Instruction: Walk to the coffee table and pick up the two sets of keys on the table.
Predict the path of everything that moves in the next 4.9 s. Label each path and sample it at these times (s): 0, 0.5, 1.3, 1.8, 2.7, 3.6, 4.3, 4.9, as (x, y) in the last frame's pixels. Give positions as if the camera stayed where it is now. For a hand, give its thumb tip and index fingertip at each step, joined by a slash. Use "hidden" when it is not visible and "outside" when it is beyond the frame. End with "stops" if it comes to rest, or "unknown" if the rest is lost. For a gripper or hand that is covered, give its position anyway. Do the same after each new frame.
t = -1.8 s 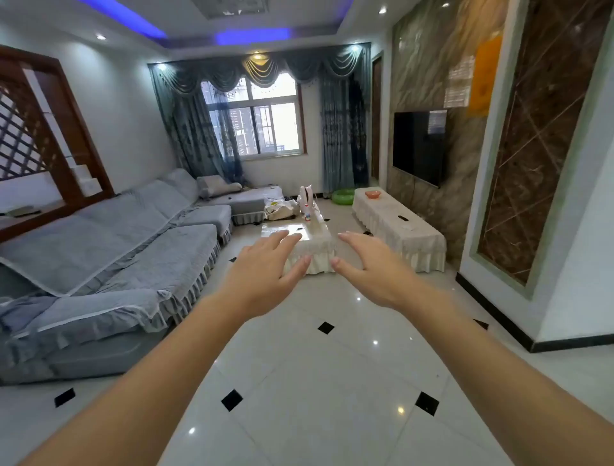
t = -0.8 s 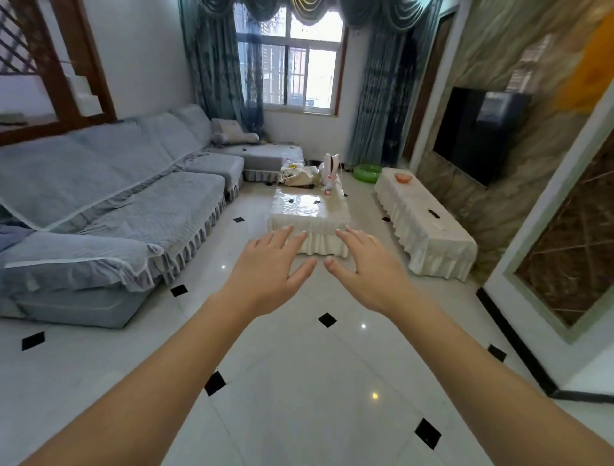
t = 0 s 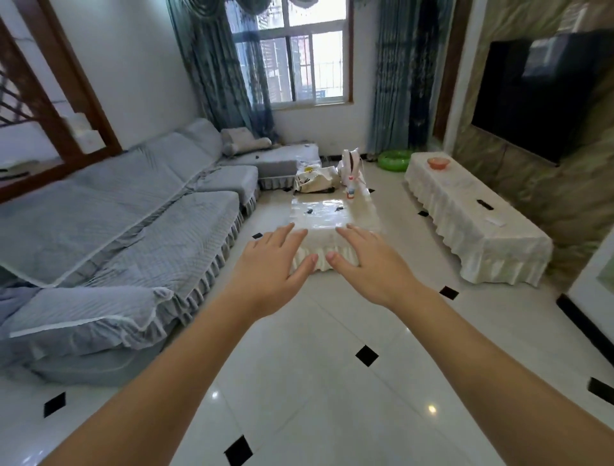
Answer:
left hand: (312, 254)/(303, 228) (300, 199)/(294, 188) (292, 157)/(289, 153) (310, 142)/(307, 139) (312, 138)/(310, 138) (317, 177)/(314, 178) (318, 201)/(315, 202) (311, 206)/(309, 206)
right hand: (330, 250)/(338, 224) (309, 194)/(316, 181) (302, 156)/(308, 149) (317, 140)/(322, 135) (318, 137)/(323, 135) (323, 175)/(327, 175) (326, 197)/(330, 198) (323, 198)/(326, 200)

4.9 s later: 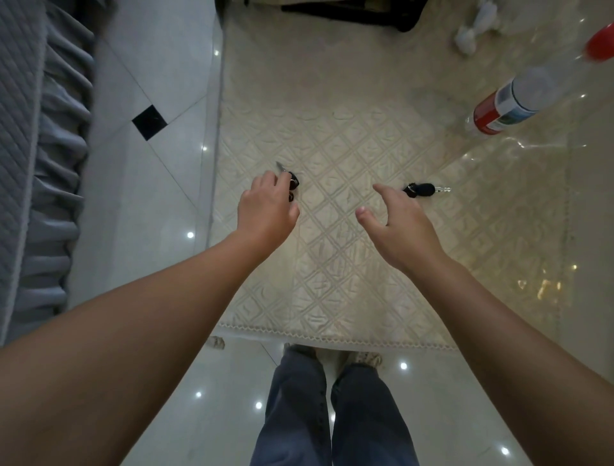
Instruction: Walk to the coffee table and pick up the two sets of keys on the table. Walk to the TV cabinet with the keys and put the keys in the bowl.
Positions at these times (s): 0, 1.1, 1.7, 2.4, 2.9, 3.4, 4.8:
black-headed keys on a ring: (292, 183) (345, 208) (364, 207) (371, 220) (393, 193) hidden hidden
black-headed keys on a ring: (419, 190) (419, 190) (407, 198) (414, 224) (465, 197) hidden hidden
left hand: (294, 202)/(287, 183) (349, 206)/(341, 205) (372, 202)/(368, 201) (375, 218)/(371, 216) (411, 196)/(401, 193) unknown
right hand: (360, 204)/(377, 180) (395, 199)/(408, 180) (413, 204)/(417, 191) (414, 220)/(415, 223) (496, 196)/(501, 200) unknown

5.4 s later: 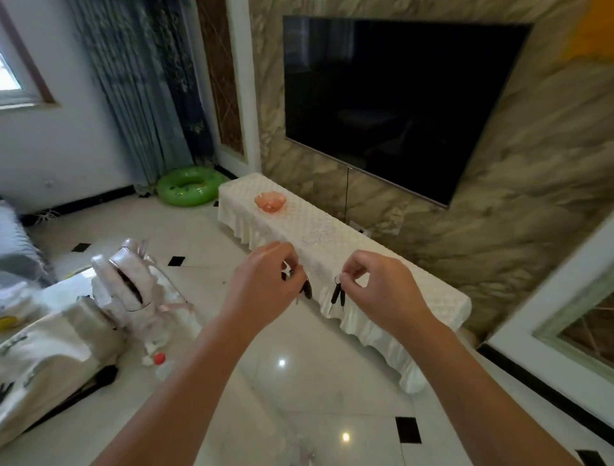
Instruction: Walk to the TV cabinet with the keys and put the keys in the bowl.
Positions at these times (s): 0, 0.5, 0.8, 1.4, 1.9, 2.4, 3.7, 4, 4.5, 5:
black-headed keys on a ring: (304, 286) (328, 233) (352, 206) (286, 177) (266, 152) (260, 137) (253, 175) (262, 192) (264, 197) (265, 198)
black-headed keys on a ring: (338, 293) (358, 228) (379, 198) (308, 170) (281, 149) (270, 134) (264, 173) (266, 192) (269, 197) (269, 198)
left hand: (299, 268)/(293, 272) (329, 217)/(325, 220) (352, 191)/(349, 193) (286, 163)/(284, 165) (264, 138)/(261, 140) (259, 128)/(258, 129) (255, 167)/(253, 167) (260, 185)/(260, 186) (263, 190)/(262, 191) (266, 190)/(266, 192)
right hand: (341, 274)/(343, 277) (358, 215)/(358, 216) (377, 186)/(377, 187) (308, 158)/(307, 160) (280, 141)/(281, 142) (269, 129)/(270, 130) (265, 171)/(265, 171) (268, 191)/(267, 191) (268, 195)/(269, 194) (266, 196)/(266, 197)

